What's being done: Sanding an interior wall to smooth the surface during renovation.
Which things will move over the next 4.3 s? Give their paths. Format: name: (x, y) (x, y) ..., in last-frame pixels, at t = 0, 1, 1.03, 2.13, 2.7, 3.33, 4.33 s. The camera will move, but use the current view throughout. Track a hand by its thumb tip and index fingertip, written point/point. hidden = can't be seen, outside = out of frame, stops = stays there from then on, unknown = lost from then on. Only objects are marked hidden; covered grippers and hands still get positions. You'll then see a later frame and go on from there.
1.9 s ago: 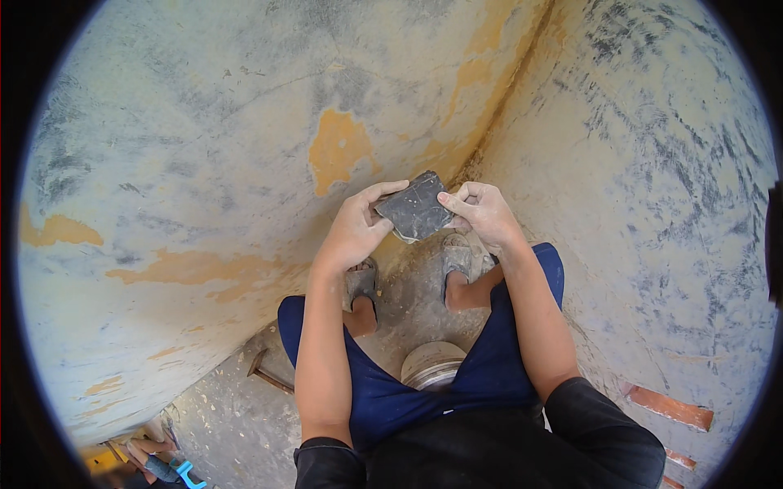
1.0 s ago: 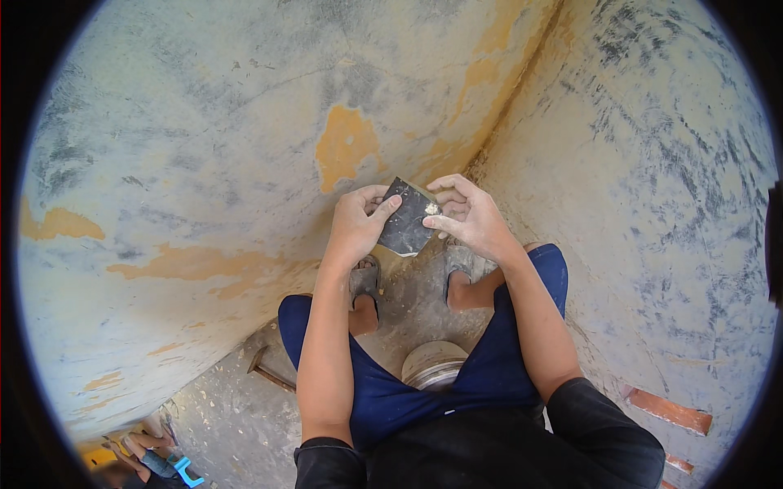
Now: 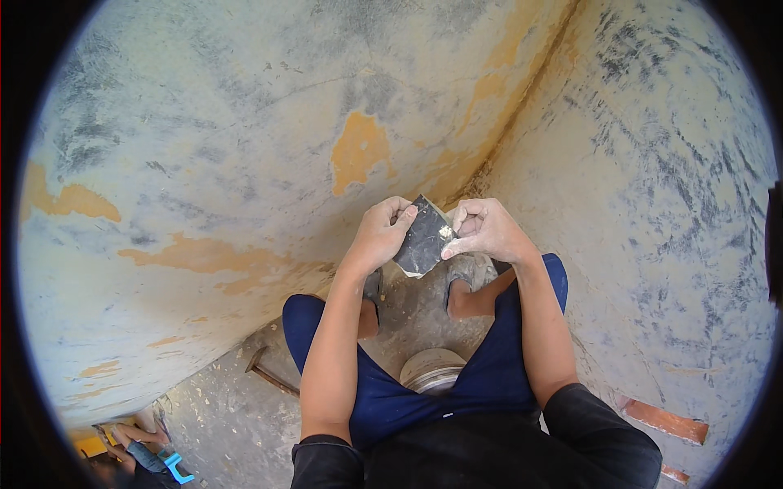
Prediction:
folded dark gray sandpaper: (421, 236) (420, 224) (420, 224) (433, 242) (419, 224) (422, 188) (355, 197)
left hand: (414, 209)/(414, 215) (409, 198)/(401, 202) (410, 198)/(401, 201) (421, 224)/(415, 224) (395, 212)/(401, 218) (364, 211)/(354, 215) (285, 205)/(197, 212)
right hand: (445, 255)/(462, 236) (437, 219)/(453, 227) (437, 218)/(453, 227) (433, 207)/(433, 212) (469, 168)/(430, 178) (407, 189)/(415, 172) (343, 205)/(372, 182)

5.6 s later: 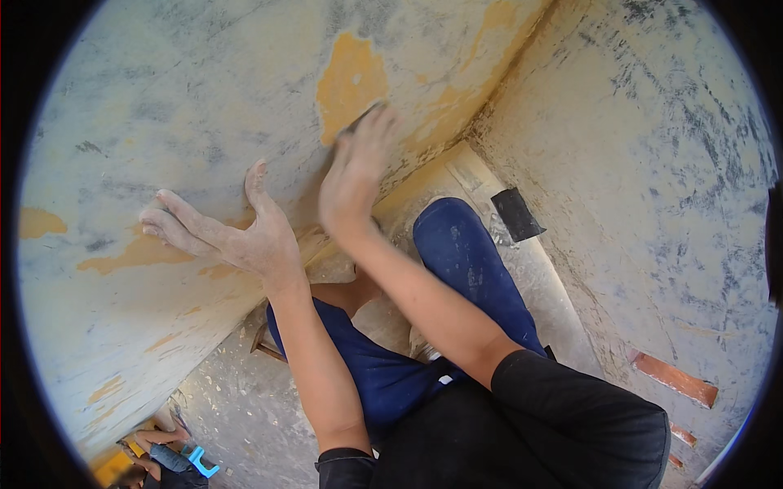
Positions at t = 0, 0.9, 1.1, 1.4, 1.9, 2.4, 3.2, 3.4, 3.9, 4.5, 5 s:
folded dark gray sandpaper: (360, 122) (349, 141) (384, 103) (361, 124) (370, 111) (351, 141) (407, 101) (372, 115) (387, 118) (363, 123) (391, 107)
right hand: (340, 139)/(375, 109) (327, 153)/(358, 115) (350, 127)/(388, 95) (338, 148)/(369, 116) (343, 136)/(380, 102) (339, 146)/(368, 110) (380, 112)/(413, 97) (363, 120)/(393, 101) (364, 135)/(411, 98) (352, 139)/(390, 105) (371, 143)/(402, 102)

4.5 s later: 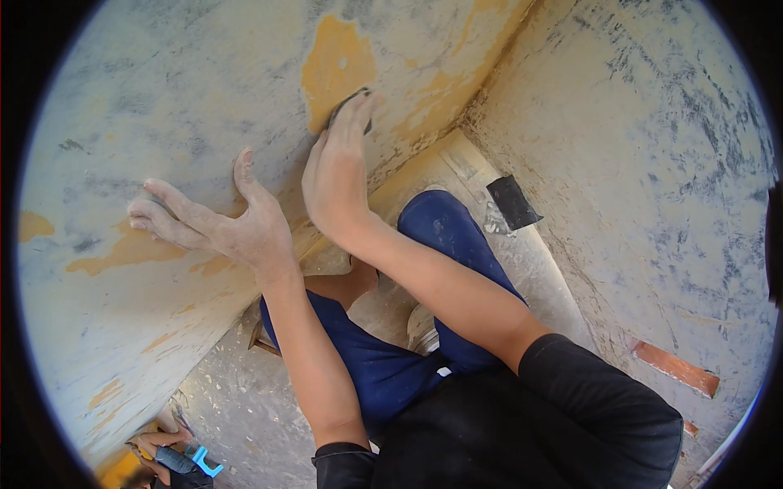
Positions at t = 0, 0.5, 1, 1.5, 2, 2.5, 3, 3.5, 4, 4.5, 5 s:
folded dark gray sandpaper: (351, 111) (379, 95) (387, 95) (379, 101) (397, 91) (383, 94) (365, 108) (365, 108) (372, 100) (394, 90) (398, 83)
right hand: (340, 129)/(377, 92) (359, 132)/(390, 89) (365, 128)/(396, 86) (355, 141)/(380, 96) (366, 130)/(391, 85) (365, 128)/(394, 82) (368, 127)/(394, 80) (368, 133)/(392, 83) (368, 124)/(397, 78) (378, 119)/(403, 77) (368, 123)/(395, 74)

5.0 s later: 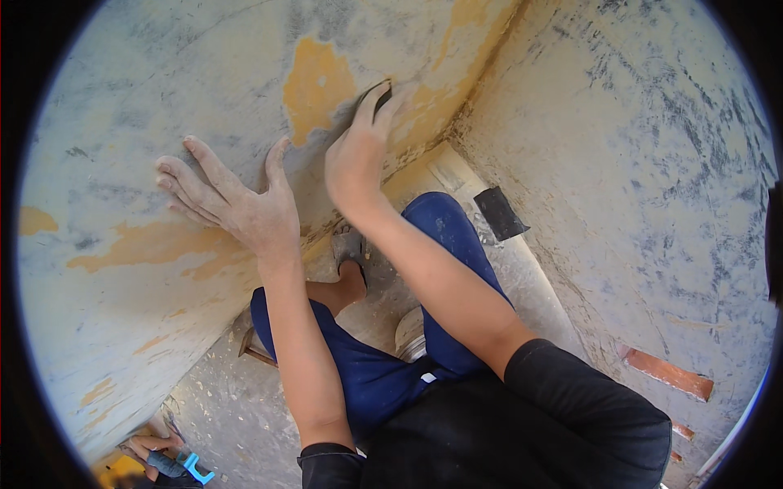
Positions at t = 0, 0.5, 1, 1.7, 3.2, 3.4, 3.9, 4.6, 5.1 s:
folded dark gray sandpaper: (374, 100) (369, 101) (373, 99) (340, 125) (364, 107) (383, 95) (378, 101) (387, 98) (392, 95)
right hand: (347, 139)/(371, 92) (346, 140)/(370, 89) (348, 139)/(369, 88) (341, 153)/(355, 99) (372, 120)/(399, 78) (371, 118)/(397, 81) (375, 121)/(401, 81) (371, 129)/(396, 86) (376, 126)/(402, 83)

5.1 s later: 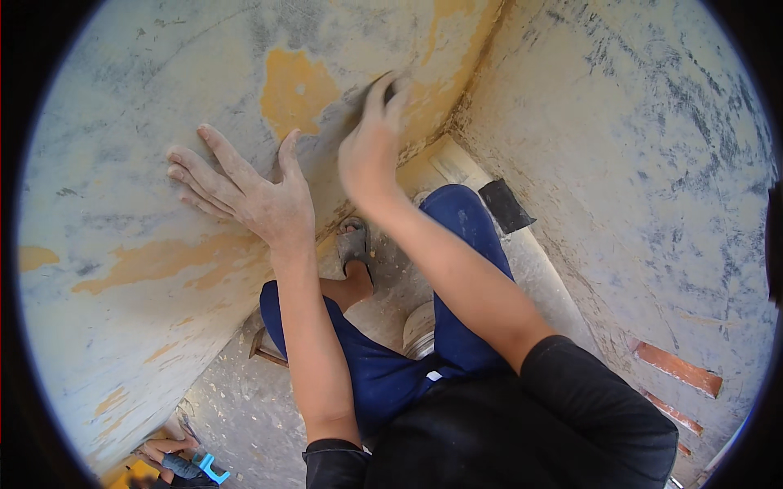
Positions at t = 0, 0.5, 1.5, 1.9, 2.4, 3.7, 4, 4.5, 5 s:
folded dark gray sandpaper: (383, 92) (375, 94) (371, 105) (388, 86) (388, 85) (390, 80) (362, 106) (368, 99) (371, 92)
right hand: (369, 125)/(393, 79) (367, 124)/(388, 77) (367, 132)/(379, 88) (374, 115)/(394, 77) (372, 114)/(393, 75) (374, 109)/(394, 72) (355, 128)/(367, 86) (372, 109)/(391, 70) (368, 108)/(385, 67)

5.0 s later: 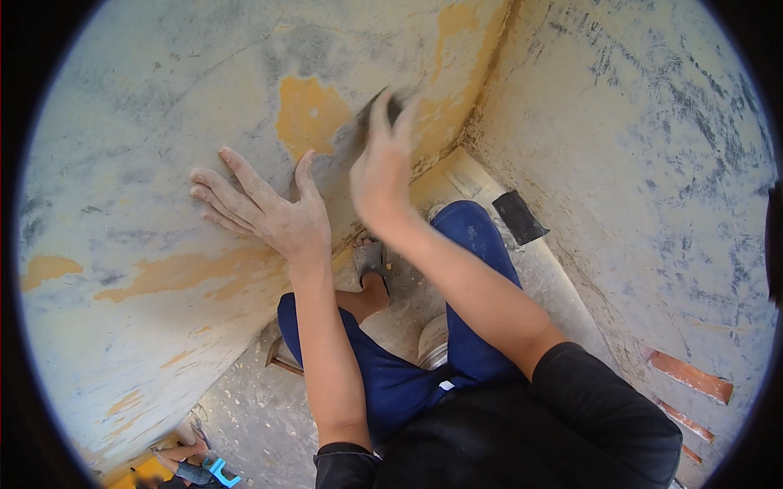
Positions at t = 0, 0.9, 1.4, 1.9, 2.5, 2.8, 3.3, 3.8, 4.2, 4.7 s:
folded dark gray sandpaper: (385, 109) (379, 117) (376, 117) (379, 114) (405, 102) (391, 113) (388, 115) (391, 112) (400, 111) (417, 113)
right hand: (382, 125)/(398, 85) (374, 146)/(383, 98) (376, 137)/(398, 97) (380, 131)/(402, 91) (389, 125)/(409, 91) (378, 133)/(399, 96) (378, 135)/(397, 99) (379, 134)/(400, 99) (397, 129)/(410, 103) (409, 128)/(418, 104)

